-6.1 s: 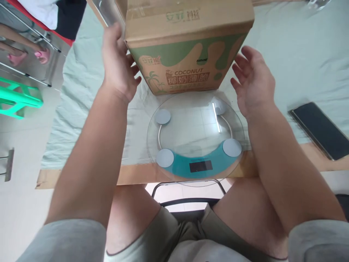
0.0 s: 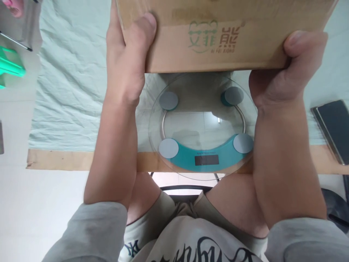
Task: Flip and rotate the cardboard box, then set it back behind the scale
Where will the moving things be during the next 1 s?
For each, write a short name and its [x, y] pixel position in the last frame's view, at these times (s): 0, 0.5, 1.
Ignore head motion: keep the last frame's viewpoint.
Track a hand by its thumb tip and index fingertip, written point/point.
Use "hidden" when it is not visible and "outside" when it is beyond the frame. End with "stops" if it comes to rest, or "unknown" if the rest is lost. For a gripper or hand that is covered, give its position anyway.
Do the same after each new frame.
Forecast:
brown and green cardboard box: [218, 31] [205, 29] [204, 27]
left hand: [135, 13]/[129, 43] [142, 19]/[147, 16] [95, 18]/[126, 10]
right hand: [283, 42]/outside [276, 37]/outside [285, 32]/outside

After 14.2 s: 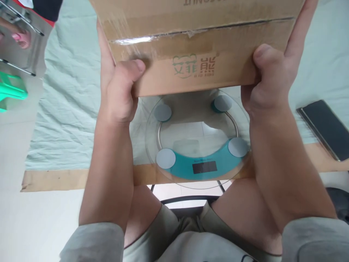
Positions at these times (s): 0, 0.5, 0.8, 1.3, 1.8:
brown and green cardboard box: [197, 42] [192, 39] [191, 36] [192, 41] [195, 43]
left hand: [98, 10]/outside [108, 42]/[106, 38] [129, 66]/[118, 49] [147, 77]/[142, 46] [104, 59]/[113, 55]
right hand: [255, 60]/outside [255, 48]/outside unknown

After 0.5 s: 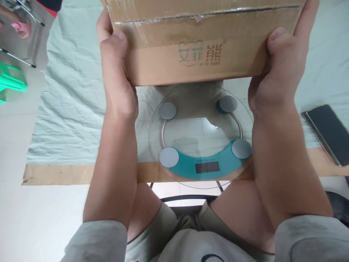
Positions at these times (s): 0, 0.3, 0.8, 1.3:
left hand: [115, 37]/[114, 34] [135, 63]/[125, 45] [152, 75]/[149, 43] [110, 55]/[119, 51]

